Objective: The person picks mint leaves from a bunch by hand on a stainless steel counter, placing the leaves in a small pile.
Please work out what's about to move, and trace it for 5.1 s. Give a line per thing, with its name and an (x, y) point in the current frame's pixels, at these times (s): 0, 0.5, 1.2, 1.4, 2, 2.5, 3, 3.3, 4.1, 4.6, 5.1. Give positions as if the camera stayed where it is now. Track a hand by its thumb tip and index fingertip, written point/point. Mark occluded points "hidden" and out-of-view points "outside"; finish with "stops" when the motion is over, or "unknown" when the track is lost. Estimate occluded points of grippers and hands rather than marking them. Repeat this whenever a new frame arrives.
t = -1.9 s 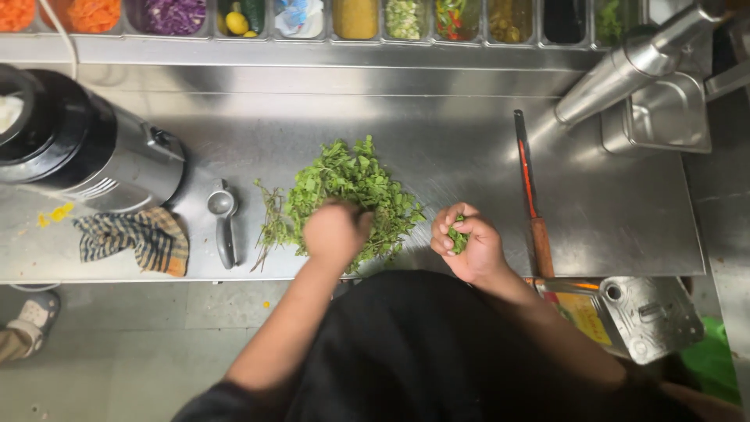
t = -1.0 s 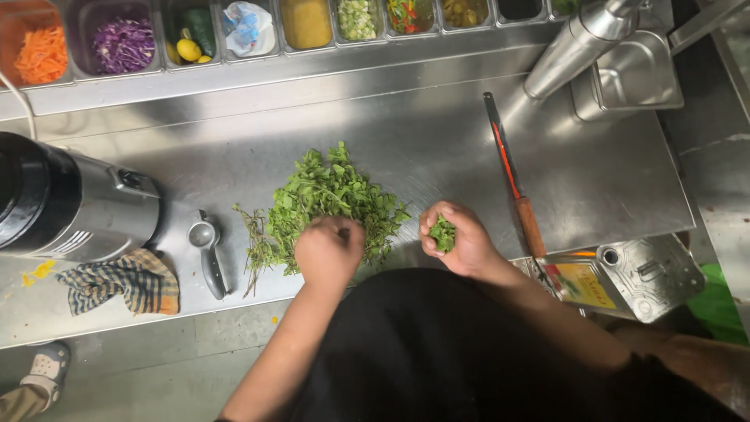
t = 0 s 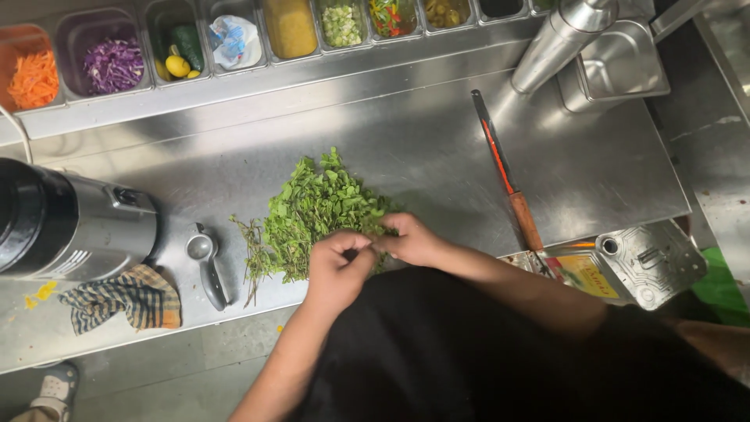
handful of mint leaves: (410, 232) (403, 222) (412, 244) (419, 242) (411, 247) (414, 243) (415, 245) (421, 234) (433, 238) (446, 226) (444, 243)
mint sprig: (377, 234) (363, 209) (392, 214) (403, 219) (396, 219) (399, 219) (401, 216) (396, 225) (394, 241) (350, 240) hidden
left hand: (368, 248)/(370, 251) (366, 250)/(362, 254) (388, 262)/(383, 263) (394, 270)/(390, 271) (396, 244)/(395, 250) (385, 241)/(392, 249) (389, 243)/(393, 253) (383, 246)/(386, 257) (368, 249)/(363, 267) (330, 239)/(330, 254) (269, 245)/(245, 241)
right hand: (375, 243)/(365, 229) (384, 226)/(372, 210) (405, 218)/(401, 225) (411, 215)/(408, 222) (404, 223)/(404, 229) (411, 226)/(399, 219) (406, 219)/(406, 222) (428, 226)/(412, 217) (415, 240)/(415, 237) (436, 215)/(434, 214) (437, 227)/(431, 226)

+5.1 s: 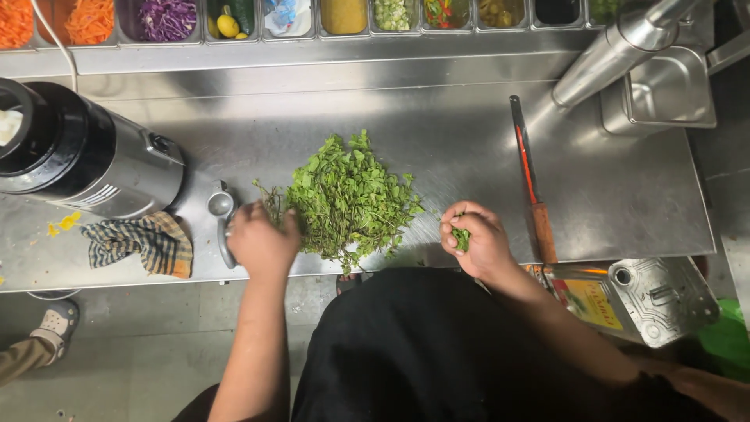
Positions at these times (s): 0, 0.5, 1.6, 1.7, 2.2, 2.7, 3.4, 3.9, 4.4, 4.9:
handful of mint leaves: (461, 238) (458, 240) hidden hidden hidden hidden (362, 209) (365, 218) (383, 198) (384, 200)
mint sprig: hidden hidden (305, 193) (305, 196) (265, 174) (292, 176) (242, 165) (332, 203) (339, 204) (351, 217)
left hand: (287, 212)/(265, 204) (319, 193)/(316, 193) (321, 201)/(321, 203) (312, 203)/(312, 206) (278, 189)/(282, 190) (298, 185)/(300, 186) (267, 177)/(271, 182) (349, 220)/(339, 215) (355, 214)/(355, 216) (354, 217)/(354, 218)
right hand: (456, 221)/(451, 219) (452, 224)/(447, 224) (330, 229)/(333, 214) (326, 231)/(331, 224) (336, 220)/(335, 210) (350, 212)/(350, 209) (344, 210)/(341, 212) (353, 190)/(349, 193) (380, 173)/(376, 182) (367, 188)/(366, 198)

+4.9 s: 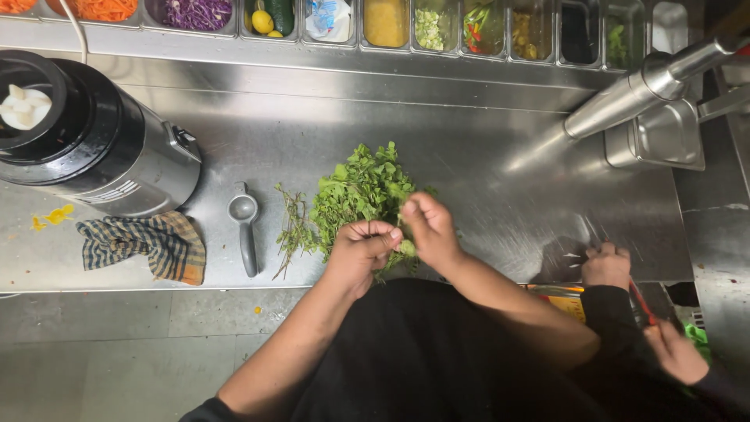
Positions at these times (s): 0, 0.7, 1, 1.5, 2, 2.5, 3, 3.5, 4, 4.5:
handful of mint leaves: (422, 217) (427, 220) (419, 222) (423, 225) (429, 220) (406, 236) (413, 217) (406, 233) (436, 220) (422, 235)
mint sprig: (390, 232) (393, 238) (395, 238) (346, 209) (283, 202) hidden hidden hidden hidden hidden
mint sprig: hidden hidden hidden hidden hidden (371, 214) (405, 196) (414, 206) (390, 178) (398, 194)
left hand: (396, 232)/(396, 234) (401, 240)/(400, 241) (398, 242)/(396, 244) (377, 238)/(376, 239) (297, 225)/(284, 226) (363, 225)/(372, 228) (380, 219)/(385, 226) (387, 224)/(386, 224) (374, 214)/(386, 220) (396, 223)/(404, 238)
right hand: (408, 204)/(404, 214) (433, 189)/(423, 208) (424, 200)/(415, 212) (422, 194)/(421, 205) (432, 191)/(426, 207) (398, 209)/(390, 210) (398, 208)/(396, 209) (399, 210)/(401, 212) (429, 192)/(430, 197) (412, 206)/(411, 211)

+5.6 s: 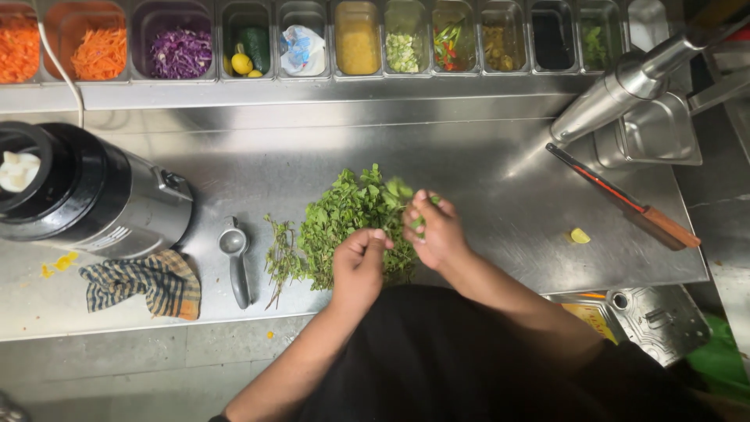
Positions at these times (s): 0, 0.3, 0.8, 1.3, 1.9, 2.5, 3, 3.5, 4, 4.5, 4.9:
handful of mint leaves: (418, 224) (439, 187) (422, 132) stops
mint sprig: (397, 202) (363, 201) (355, 208) (418, 218) (432, 233) (417, 235) (411, 258) (421, 258) (416, 249) (417, 241) (417, 248)
left hand: (379, 234)/(389, 246) (355, 234)/(367, 245) (355, 241)/(367, 251) (397, 248)/(407, 267) (421, 250)/(425, 245) (418, 253)/(419, 254) (400, 264)/(394, 256) (411, 253)/(415, 257) (402, 250)/(404, 249) (414, 251)/(414, 244) (413, 260)/(413, 258)
right hand: (419, 194)/(420, 206) (440, 166)/(439, 178) (456, 128)/(438, 143) (428, 234)/(416, 211) (436, 242)/(432, 235) (423, 242)/(425, 244) (439, 227)/(433, 233) (434, 253)/(424, 232) (443, 225)/(443, 225) (426, 245)/(424, 235) (428, 243)/(429, 238)

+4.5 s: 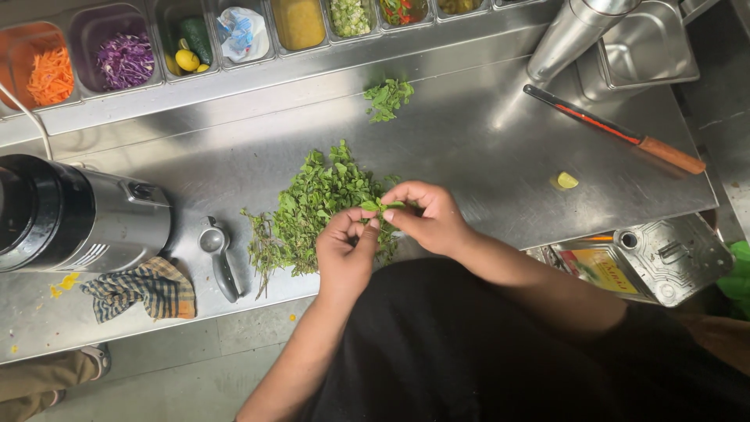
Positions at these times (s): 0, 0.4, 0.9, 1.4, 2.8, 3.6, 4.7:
mint sprig: (377, 212) (379, 219) (382, 233) (386, 238) hidden hidden hidden
small mint leaf cluster: hidden hidden hidden (406, 216) (467, 95) stops
left hand: (376, 223)/(375, 216) (377, 232)/(376, 230) (375, 235)/(378, 238) (381, 235)/(381, 241) (316, 226)/(318, 227) (330, 224)/(324, 224) (332, 218)/(334, 220)
right hand: (387, 215)/(384, 205) (388, 213)/(389, 207) (387, 233)/(382, 226) (401, 217)/(403, 213) (444, 191)/(443, 202) (375, 223)/(380, 230) (352, 204)/(348, 206)

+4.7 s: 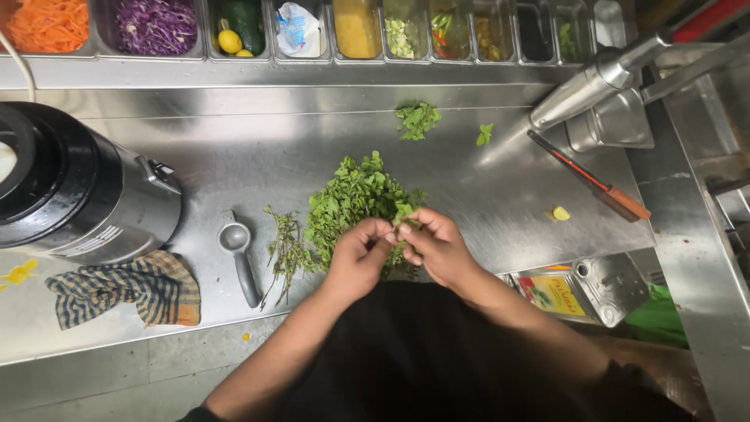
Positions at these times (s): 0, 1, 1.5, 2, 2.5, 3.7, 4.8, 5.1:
mint sprig: (401, 223) (424, 229) (424, 238) (427, 237) (434, 237) (426, 259) hidden hidden
left hand: (389, 238)/(392, 240) (425, 241)/(431, 253) (427, 244)/(431, 257) (430, 242)/(432, 249) (437, 245)/(442, 246) (423, 254)/(424, 255) (345, 232)/(338, 226) (366, 219)/(354, 225)
right hand: (408, 226)/(404, 228) (431, 226)/(427, 226) (434, 233)/(422, 225) (434, 231)/(434, 230) (446, 227)/(447, 232) (440, 224)/(440, 222) stops

